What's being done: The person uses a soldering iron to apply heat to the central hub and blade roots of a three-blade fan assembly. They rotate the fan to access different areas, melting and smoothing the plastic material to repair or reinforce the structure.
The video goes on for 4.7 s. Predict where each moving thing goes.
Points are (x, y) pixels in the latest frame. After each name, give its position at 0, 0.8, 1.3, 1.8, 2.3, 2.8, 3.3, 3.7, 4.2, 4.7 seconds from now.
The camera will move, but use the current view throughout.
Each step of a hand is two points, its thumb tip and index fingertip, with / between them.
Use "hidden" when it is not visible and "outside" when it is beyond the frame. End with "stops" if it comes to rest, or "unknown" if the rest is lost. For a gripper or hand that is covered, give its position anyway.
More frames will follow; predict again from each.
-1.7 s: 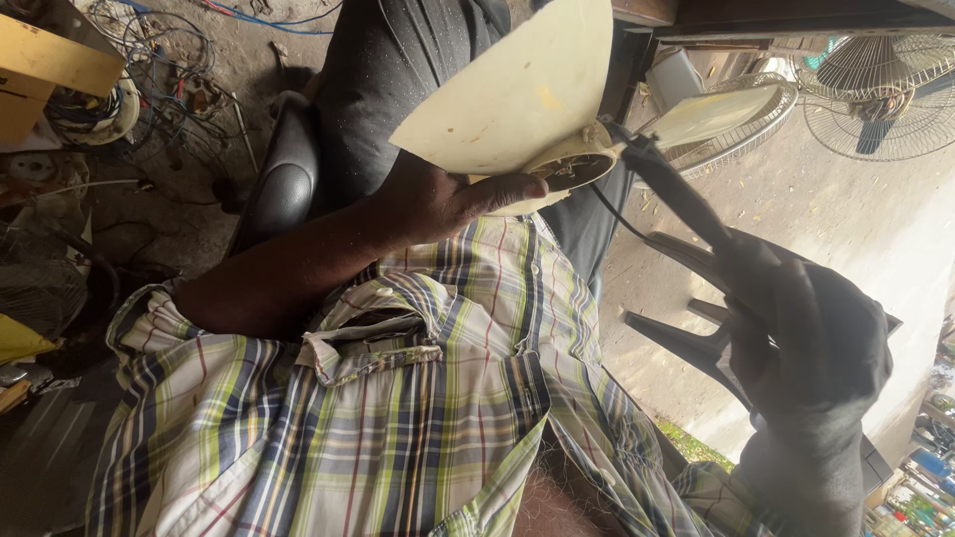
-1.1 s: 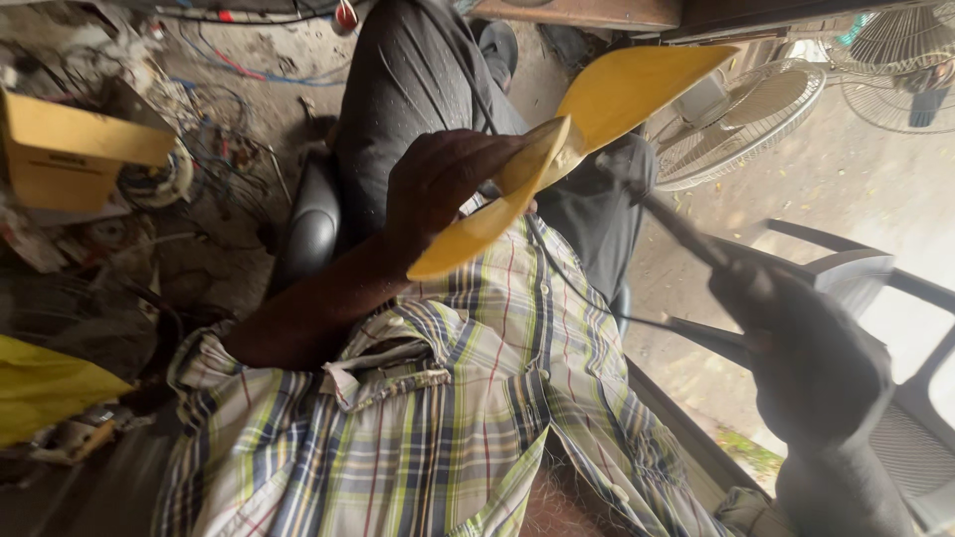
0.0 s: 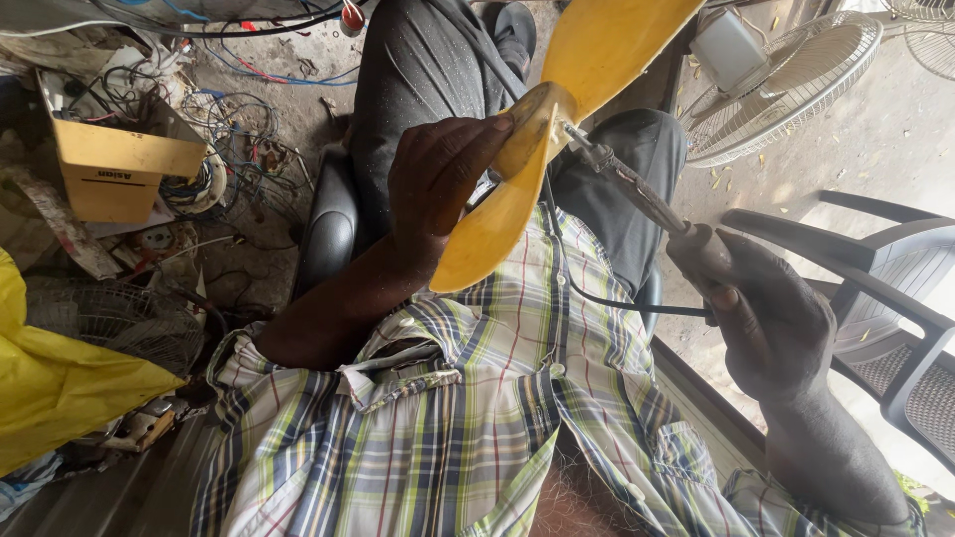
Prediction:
yellow and cream three-blade fan propeller: (537, 125) (535, 126) (532, 132) (534, 135) (540, 133) (543, 136) (540, 143) stops
corded soldering iron: (675, 228) (672, 229) (668, 225) (669, 225) (711, 230) (682, 234) (687, 235) (693, 232) (710, 228) (694, 227)
left hand: (515, 176)/(502, 123) (536, 181)/(505, 121) (535, 187)/(508, 124) (535, 187)/(506, 127) (531, 189)/(508, 144) (534, 193)/(514, 148) (533, 196)/(511, 146) (533, 197)/(510, 152) stops
right hand: (720, 285)/(725, 239) (699, 276)/(730, 244) (684, 280)/(695, 251) (687, 275)/(730, 238) (729, 278)/(778, 258) (705, 282)/(747, 249) (702, 279)/(747, 259) (731, 281)/(751, 240) (751, 281)/(772, 246) (733, 268)/(756, 229)

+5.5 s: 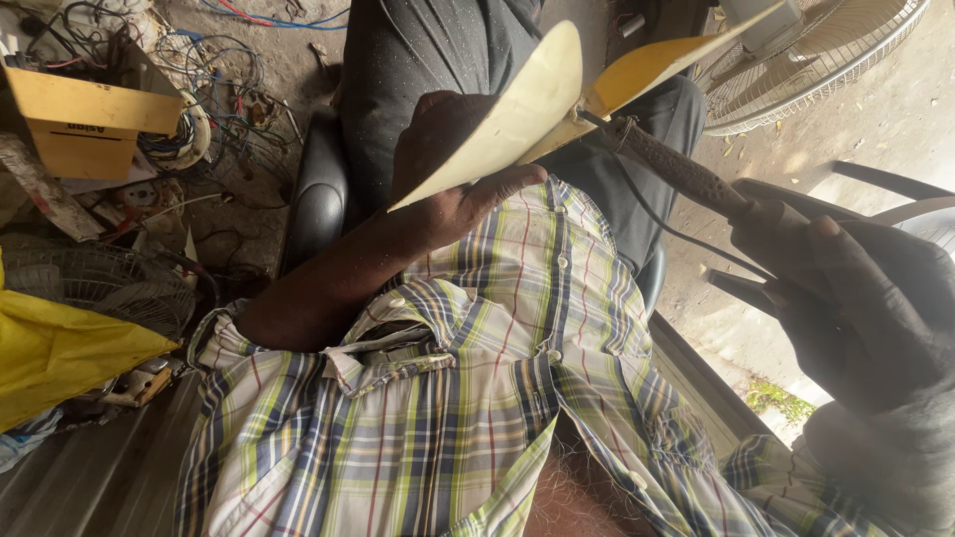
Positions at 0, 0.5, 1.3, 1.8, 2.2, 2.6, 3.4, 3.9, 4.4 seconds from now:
yellow and cream three-blade fan propeller: (558, 119) (568, 113) (532, 99) (540, 96) (539, 97) (540, 98) (537, 99) stops
corded soldering iron: (737, 207) (764, 202) (688, 233) (686, 227) (685, 228) (680, 228) (682, 228) (682, 229) (696, 234)
left hand: (541, 186)/(522, 129) (540, 181)/(518, 131) (504, 147)/(493, 111) (511, 162)/(501, 111) (513, 164)/(500, 108) (521, 159)/(502, 110) (535, 163)/(499, 104) stops
right hand: (773, 261)/(813, 212) (809, 269)/(855, 216) (716, 298)/(772, 250) (720, 297)/(765, 252) (709, 295)/(767, 246) (709, 286)/(761, 244) (709, 288)/(761, 253) (694, 285)/(759, 246) (702, 290)/(777, 258)

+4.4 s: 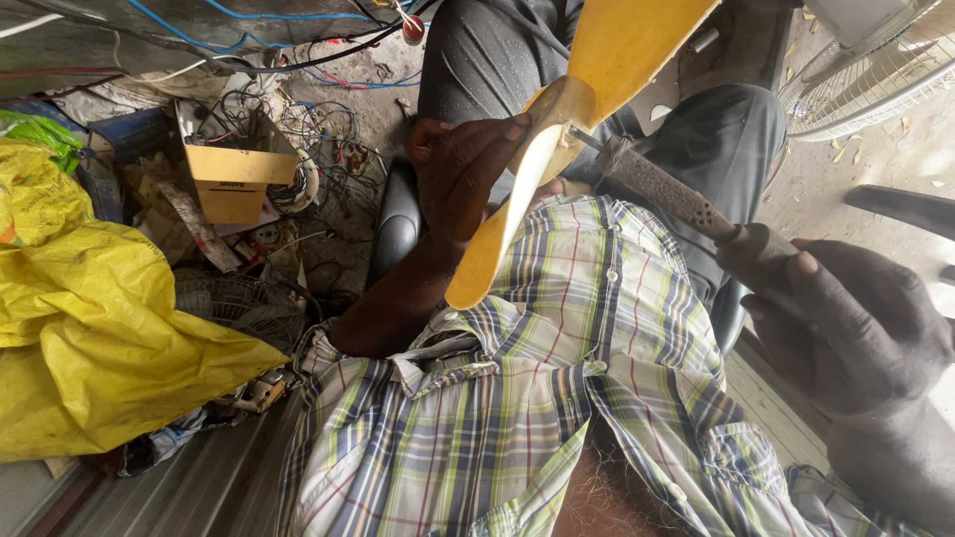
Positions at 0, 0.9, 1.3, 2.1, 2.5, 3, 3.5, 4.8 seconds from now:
left hand: (564, 180)/(517, 132) (570, 185)/(517, 135) (571, 186)/(519, 137) (570, 186)/(520, 134) (572, 189)/(517, 134) (567, 185)/(522, 134) (560, 187)/(522, 132) (530, 196)/(533, 169)
right hand: (737, 287)/(800, 248) (779, 294)/(815, 261) (778, 281)/(808, 255) (766, 283)/(798, 254) (759, 284)/(795, 253) (771, 281)/(801, 246) (775, 283)/(807, 250) (748, 269)/(769, 246)

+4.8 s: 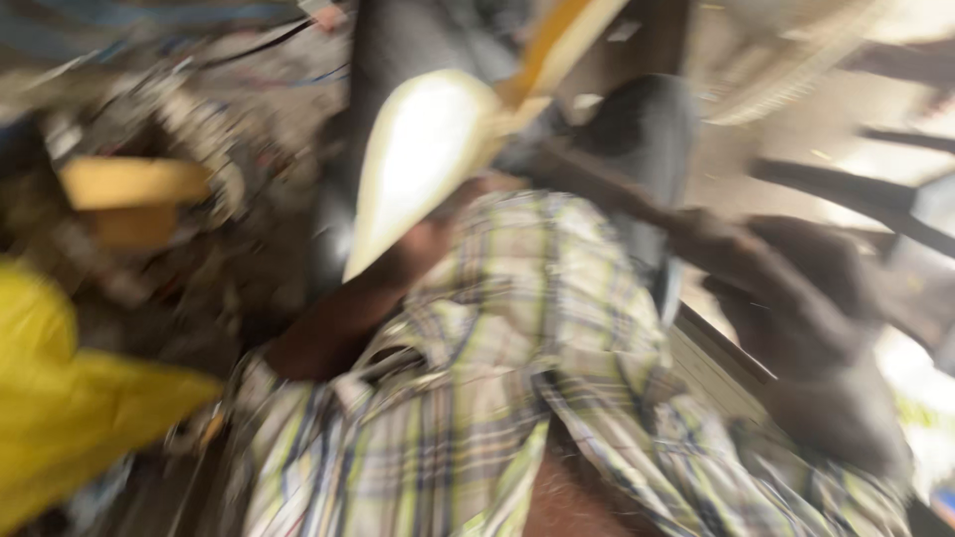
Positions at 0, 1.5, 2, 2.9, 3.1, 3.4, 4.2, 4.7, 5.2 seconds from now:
yellow and cream three-blade fan propeller: (492, 122) (483, 130) (557, 137) (554, 136) (556, 130) stops
corded soldering iron: (664, 221) (670, 214) (738, 217) (706, 216) (712, 220) (707, 213) (731, 202) (722, 196) (731, 208)
left hand: (486, 192)/(488, 163) (477, 173)/(435, 117) (534, 173)/(521, 138) (542, 179)/(531, 131) (544, 179)/(529, 137) (543, 180)/(525, 135) (543, 185)/(524, 140) stops
right hand: (701, 256)/(721, 233) (703, 287)/(756, 234) (764, 271)/(833, 237) (742, 260)/(786, 231) (751, 262)/(801, 234) (749, 259)/(787, 229) (761, 253)/(823, 216) (746, 257)/(814, 206) (750, 260)/(828, 218)

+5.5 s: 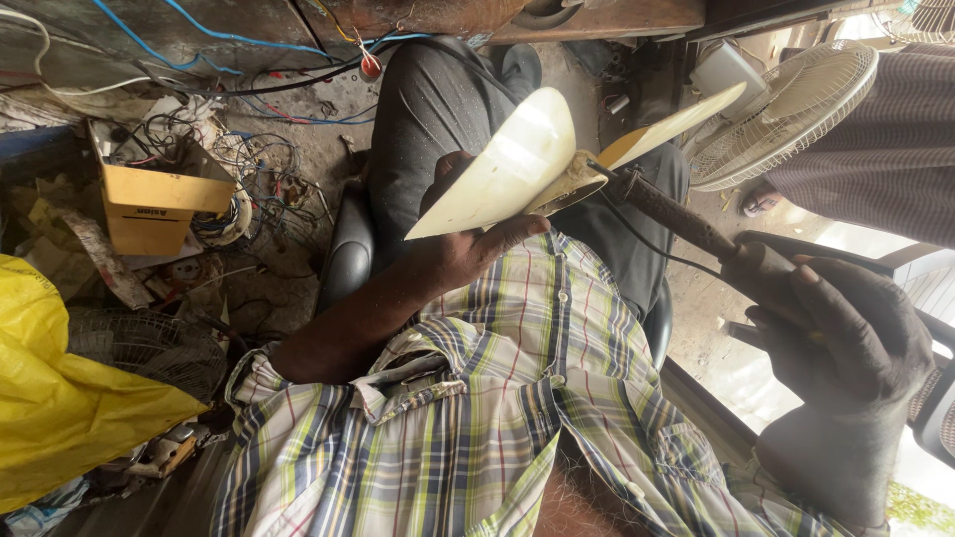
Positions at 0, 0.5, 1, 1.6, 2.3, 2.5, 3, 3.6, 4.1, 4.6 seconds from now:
yellow and cream three-blade fan propeller: (564, 178) (564, 176) (562, 177) (562, 181) (563, 181) (568, 178) (552, 190) (593, 175) (577, 187) (580, 187)
corded soldering iron: (722, 251) (714, 249) (710, 252) (709, 254) (727, 254) (739, 262) (732, 274) (749, 258) (744, 263) (733, 262)
left hand: (544, 231)/(527, 184) (544, 233)/(526, 179) (545, 235)/(528, 180) (545, 236)/(531, 184) (541, 237)/(529, 187) (536, 228)/(521, 179) (532, 222)/(524, 190) (565, 217)/(553, 161) (555, 234)/(542, 177) (555, 237)/(543, 183)
right hand: (758, 298)/(811, 264) (744, 296)/(796, 265) (738, 302)/(790, 269) (725, 295)/(770, 262) (783, 300)/(768, 257) (770, 292)/(797, 256) (756, 336)/(827, 298) (788, 298)/(829, 268) (773, 304)/(835, 275) (759, 303)/(814, 274)

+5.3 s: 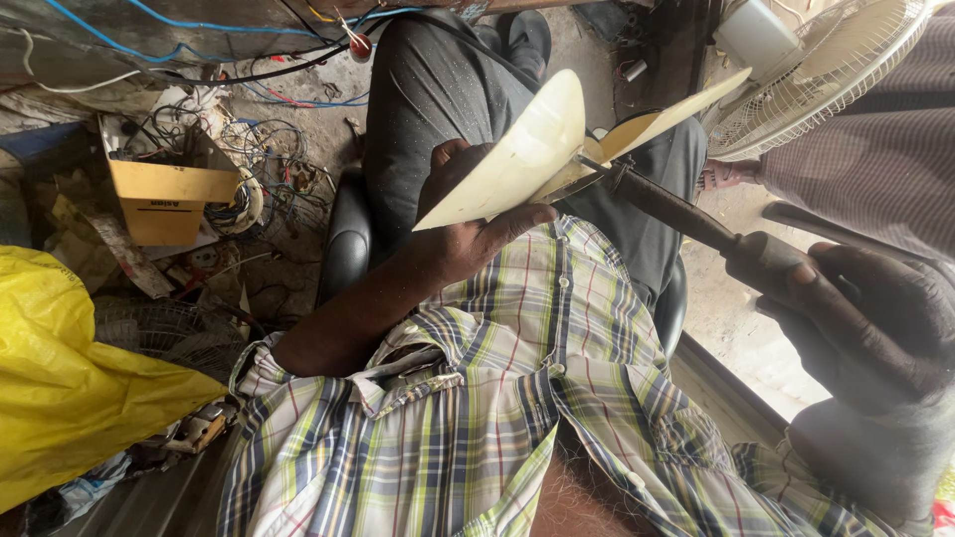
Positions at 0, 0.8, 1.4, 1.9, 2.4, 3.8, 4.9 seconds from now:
corded soldering iron: (727, 243) (713, 250) (761, 249) (738, 251) (763, 247) (734, 244) (731, 243)
right hand: (755, 288)/(795, 265) (758, 292)/(771, 266) (755, 303)/(777, 273) (758, 310)/(776, 276) (809, 311)/(828, 261) (777, 291)/(812, 268) (763, 286)/(793, 264)

